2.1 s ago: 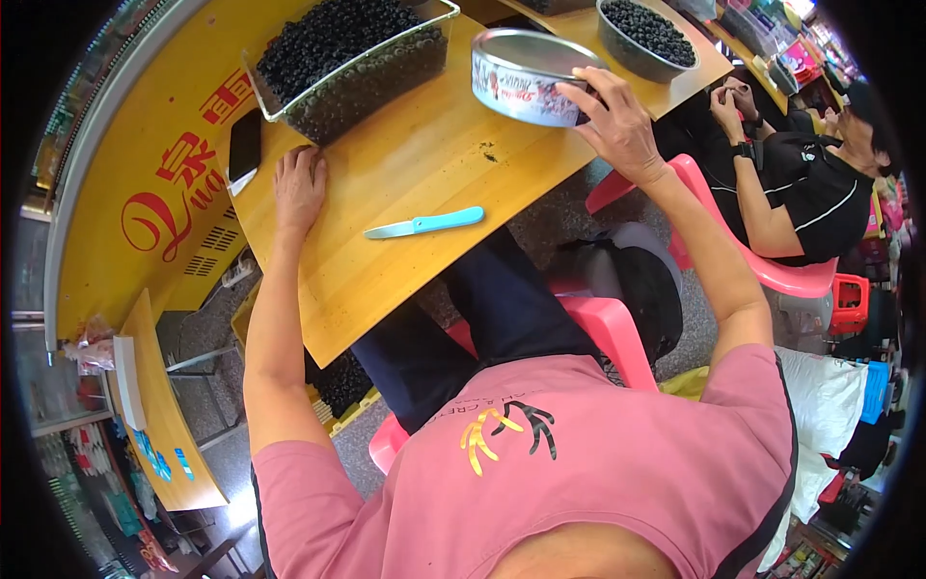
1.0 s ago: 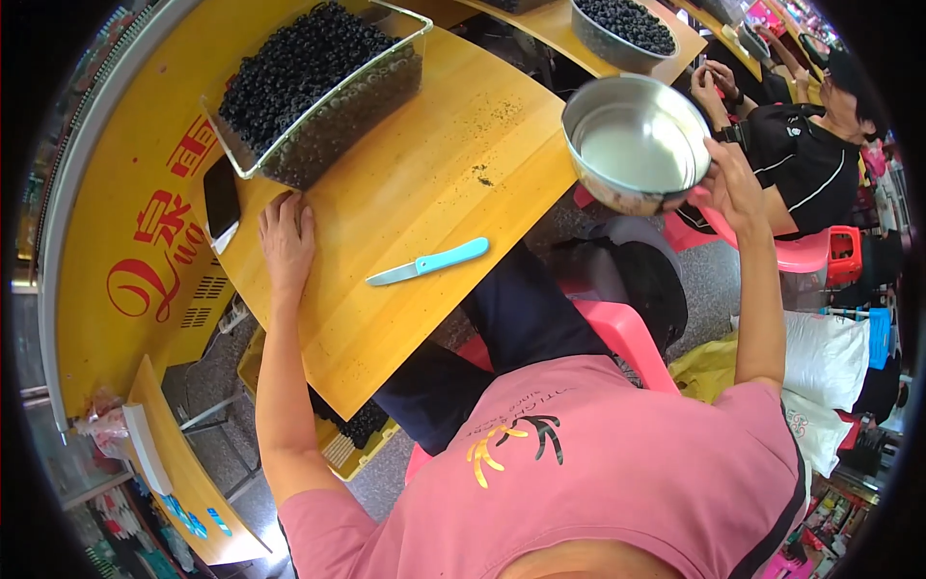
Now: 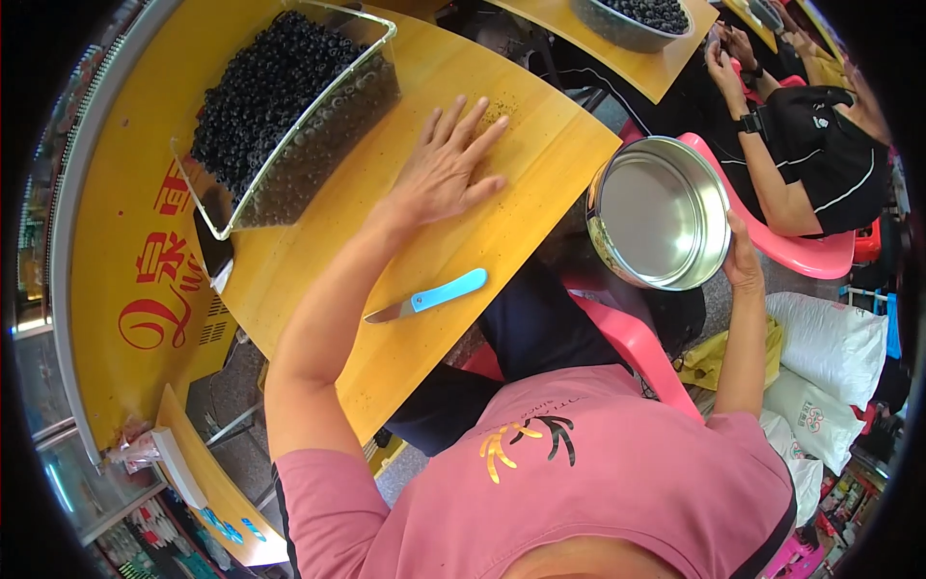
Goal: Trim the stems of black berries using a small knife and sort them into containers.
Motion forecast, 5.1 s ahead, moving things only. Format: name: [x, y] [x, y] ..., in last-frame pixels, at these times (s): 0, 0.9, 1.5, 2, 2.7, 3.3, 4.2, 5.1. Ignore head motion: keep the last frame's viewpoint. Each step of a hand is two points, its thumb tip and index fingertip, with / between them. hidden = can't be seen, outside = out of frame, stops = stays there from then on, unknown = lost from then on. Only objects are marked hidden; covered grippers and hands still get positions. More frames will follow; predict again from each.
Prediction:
round printed metal tin: [658, 214] [663, 217] [663, 221] [667, 221] [665, 220] [675, 223] [571, 55] [223, 22]
left hand: [503, 179]/[501, 118] [518, 145]/[509, 96] [485, 215]/[475, 152] [554, 185]/[541, 125] [497, 194]/[484, 136] [466, 145]/[453, 99] [254, 260]/[234, 236] [225, 170]/[214, 161]
right hand: [728, 209]/[706, 195] [734, 218]/[710, 199] [737, 222]/[709, 195] [744, 221]/[716, 198] [740, 221]/[709, 192] [747, 222]/[722, 204] [706, 52]/[654, 30] [226, 41]/[188, 10]

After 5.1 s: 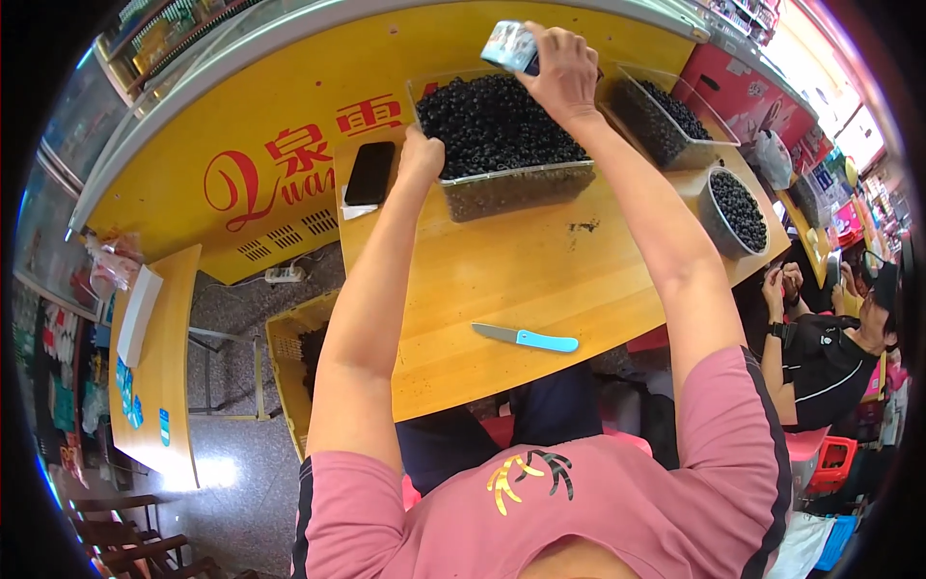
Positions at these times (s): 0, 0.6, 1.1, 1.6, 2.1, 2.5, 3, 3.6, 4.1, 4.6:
round printed metal tin: [532, 55] [504, 95] [513, 85] [501, 102] [506, 96] [503, 103] [498, 104] [505, 101] [531, 109] [542, 92]
left hand: [428, 142]/[416, 128] [435, 129]/[421, 130] [435, 128]/[421, 129] [433, 129]/[420, 128] [429, 129]/[402, 116] [454, 123]/[438, 91] [455, 106]/[438, 87] [473, 102]/[472, 106] [531, 55]/[532, 72] outside/[536, 5]
right hand: [518, 67]/[528, 24] [487, 108]/[461, 70] [513, 102]/[504, 48] [507, 124]/[489, 67] [502, 111]/[528, 62] [478, 105]/[524, 58] [475, 104]/[522, 57] [481, 102]/[529, 64] [542, 84]/[582, 94] [602, 80]/[574, 90]

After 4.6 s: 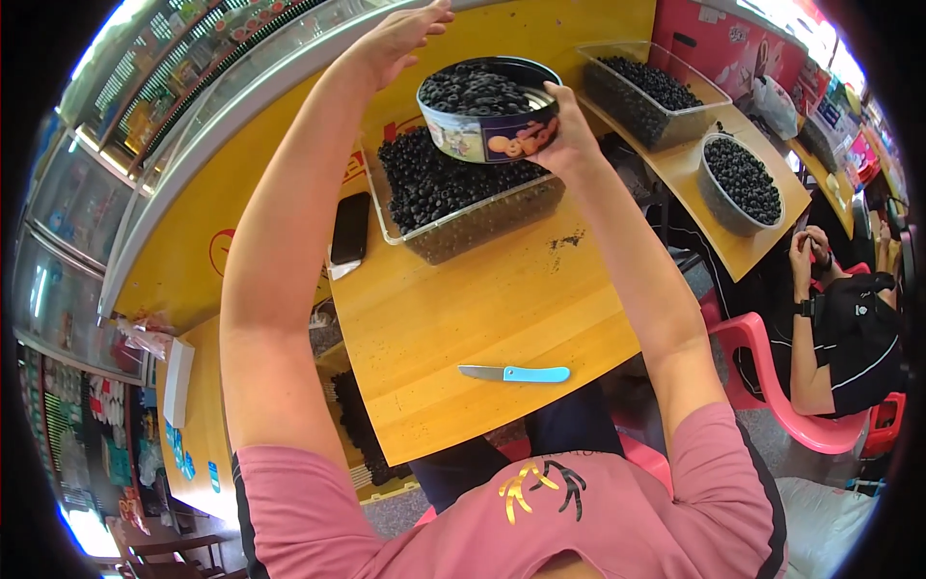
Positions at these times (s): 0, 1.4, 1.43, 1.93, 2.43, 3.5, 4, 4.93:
round printed metal tin: [489, 110] [556, 292] [557, 289] [562, 293] [533, 311] [489, 318] stops
small knife with light blue handle: [515, 373] [516, 374] [515, 374] [512, 384] [445, 407] [470, 427] [488, 379] [475, 367]
left hand: [447, 6]/[451, 20] [524, 406]/[531, 382] [524, 405]/[530, 381] [521, 392]/[531, 374] [450, 420]/[472, 399] [469, 433]/[500, 413] [464, 400]/[492, 383] [408, 367]/[402, 344]
right hand: [542, 79]/[523, 96] [627, 261]/[593, 260] [628, 259]/[594, 258] [629, 268]/[596, 267] [593, 287]/[572, 285] [529, 351]/[533, 339] [531, 389]/[546, 373] [727, 463]/[732, 335]

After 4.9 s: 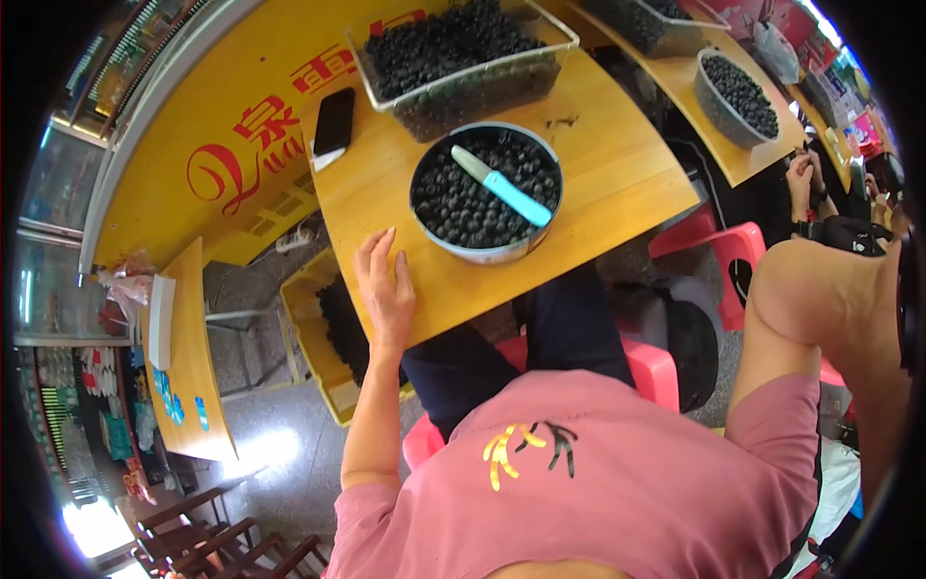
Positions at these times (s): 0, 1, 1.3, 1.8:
left hand: [399, 257]/[392, 231] outside outside outside
right hand: [790, 293]/[773, 149] [648, 412]/[605, 396] [620, 402]/[571, 384] [551, 371]/[502, 322]

